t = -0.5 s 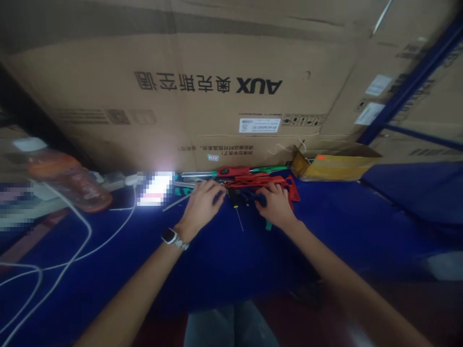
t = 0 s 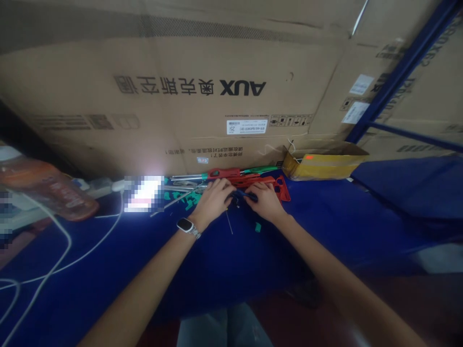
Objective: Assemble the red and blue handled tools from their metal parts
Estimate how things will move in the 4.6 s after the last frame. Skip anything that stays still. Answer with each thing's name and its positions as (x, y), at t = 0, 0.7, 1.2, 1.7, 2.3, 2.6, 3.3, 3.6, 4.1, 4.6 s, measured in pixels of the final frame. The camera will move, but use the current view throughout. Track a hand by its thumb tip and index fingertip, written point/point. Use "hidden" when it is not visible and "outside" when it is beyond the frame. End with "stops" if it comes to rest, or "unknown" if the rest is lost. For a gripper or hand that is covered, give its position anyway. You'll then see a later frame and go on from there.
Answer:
blue plastic handle shell: (241, 195) (218, 207) (199, 220) (193, 225) stops
metal tube with wired lighter mechanism: (177, 200) (177, 200) (177, 200) (174, 201) (171, 190) (170, 166) (171, 195) (173, 199) (179, 222) (172, 229)
left hand: (230, 197)/(234, 192) (205, 196)/(198, 195) (174, 218)/(173, 215) (175, 204)/(177, 199) (168, 191)/(175, 191) (157, 169)/(164, 167) (168, 196)/(168, 198) (170, 191)/(163, 204) (176, 214)/(164, 226) (172, 219)/(167, 223)
right hand: (246, 197)/(245, 196) (225, 217)/(217, 211) (210, 224)/(204, 209) (202, 196)/(199, 196) (203, 181)/(193, 182) (197, 183)/(192, 178) (199, 209)/(204, 204) (199, 212)/(205, 213) (214, 217)/(215, 219) (203, 218)/(208, 217)

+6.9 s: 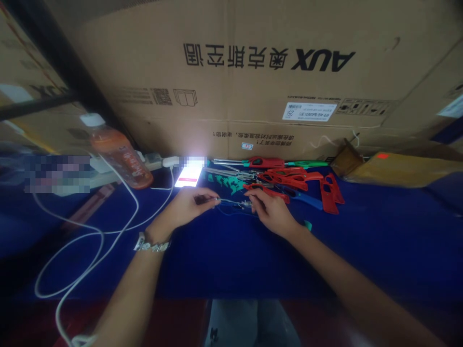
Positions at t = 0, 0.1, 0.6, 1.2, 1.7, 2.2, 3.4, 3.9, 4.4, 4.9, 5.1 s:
left hand: (220, 203)/(220, 200) (220, 203)/(221, 201) (223, 201)/(222, 202) (220, 198)/(218, 200) (232, 204)/(227, 205) (238, 203)/(236, 206) (228, 202)/(227, 202) (227, 200)/(227, 201) (225, 203)/(227, 205) (228, 206)/(230, 207) (230, 204)/(229, 206)
right hand: (251, 198)/(244, 197) (249, 200)/(245, 198) (249, 216)/(246, 206) (242, 210)/(243, 210) (244, 209)/(245, 208) (248, 207)/(240, 195) (241, 201)/(241, 203) (244, 200)/(237, 196) (241, 199)/(239, 201) (249, 209)/(237, 198) (249, 210)/(237, 199)

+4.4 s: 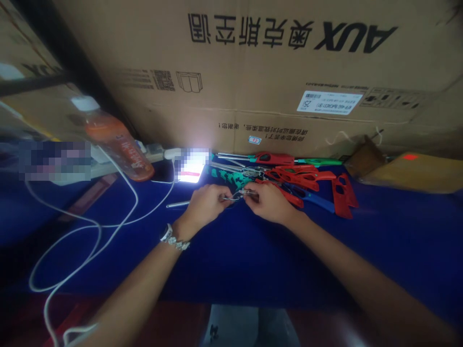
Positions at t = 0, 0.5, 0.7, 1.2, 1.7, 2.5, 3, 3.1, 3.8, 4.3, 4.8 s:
metal tube with wired lighter mechanism: (222, 199) (225, 202) (226, 201) (224, 196) (223, 190) (224, 199) (230, 199) (230, 199) (232, 193) (234, 194) (225, 203)
left hand: (229, 201)/(231, 202) (232, 204)/(234, 205) (234, 202)/(233, 204) (235, 200)/(233, 202) (233, 202)/(233, 189) (232, 199)/(229, 196) (241, 202)/(241, 197) (239, 199)/(241, 197) (243, 196)/(242, 192) (242, 197)/(246, 196) (221, 207)/(217, 196)
right hand: (246, 197)/(244, 200) (254, 209)/(241, 196) (254, 209)/(241, 196) (249, 202)/(244, 198) (248, 198)/(248, 198) (253, 196)/(248, 194) (255, 198)/(248, 196) (257, 198)/(248, 196) (253, 196)/(249, 195) stops

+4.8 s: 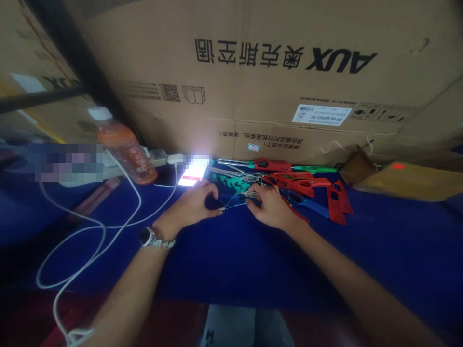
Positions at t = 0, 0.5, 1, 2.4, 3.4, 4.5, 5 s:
metal tube with wired lighter mechanism: (224, 207) (223, 197) (221, 182) (219, 184) (221, 193) (223, 195) (222, 202)
left hand: (220, 211)/(216, 200) (220, 202)/(220, 201) (217, 184)/(219, 181) (216, 187)/(218, 190) (224, 195)/(222, 197) (225, 200)/(223, 201) (227, 223)/(219, 210)

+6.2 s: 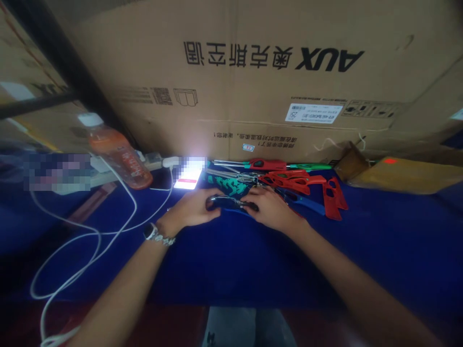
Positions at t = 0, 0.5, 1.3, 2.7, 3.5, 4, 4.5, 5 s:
blue plastic handle shell: (231, 205) (231, 205) (231, 205) (231, 205) (231, 205) (231, 205) (242, 223) (249, 232)
metal tube with wired lighter mechanism: (219, 198) (219, 195) (219, 196) (217, 198) (214, 199) (215, 202) (214, 203) (229, 204)
left hand: (222, 210)/(225, 200) (229, 208)/(225, 198) (223, 207)/(224, 195) (215, 195)/(215, 200) (224, 201)/(222, 205) (224, 229)/(228, 199) (233, 231)/(235, 235) (219, 209)/(225, 203)
right hand: (244, 206)/(239, 204) (244, 203)/(241, 201) (240, 206)/(237, 202) (236, 206)/(232, 203) (234, 207)/(229, 203) (234, 207)/(230, 203) (239, 199)/(236, 199) (257, 204)/(252, 201)

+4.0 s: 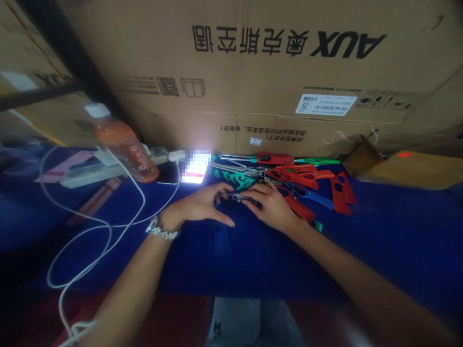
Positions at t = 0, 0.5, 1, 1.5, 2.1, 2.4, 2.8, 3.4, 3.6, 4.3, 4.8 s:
blue plastic handle shell: (241, 212) (251, 214) (266, 224) (266, 224) (266, 224) (266, 224) (266, 224) (266, 224) (266, 224) (251, 218) (253, 212)
metal tube with wired lighter mechanism: (224, 196) (223, 197) (237, 198) (227, 195) (230, 197) (226, 188) (227, 196) (231, 193) (237, 193) (233, 198) (234, 203)
left hand: (234, 222)/(236, 193) (242, 224)/(244, 229) (228, 203)/(233, 196) (215, 200)/(222, 197) (227, 205)/(227, 204) (223, 194)/(227, 191) (226, 200)/(231, 195) (231, 198)/(241, 185) (244, 199)/(254, 192) (247, 203)/(243, 202) (248, 211)/(243, 209)
right hand: (243, 201)/(238, 197) (248, 193)/(244, 193) (266, 198)/(261, 195) (264, 201)/(260, 198) (262, 200)/(257, 198) (262, 192)/(257, 189) (261, 199)/(257, 196) (260, 201)/(256, 197) (261, 200)/(256, 196) (258, 204)/(253, 200) (259, 205)/(251, 203)

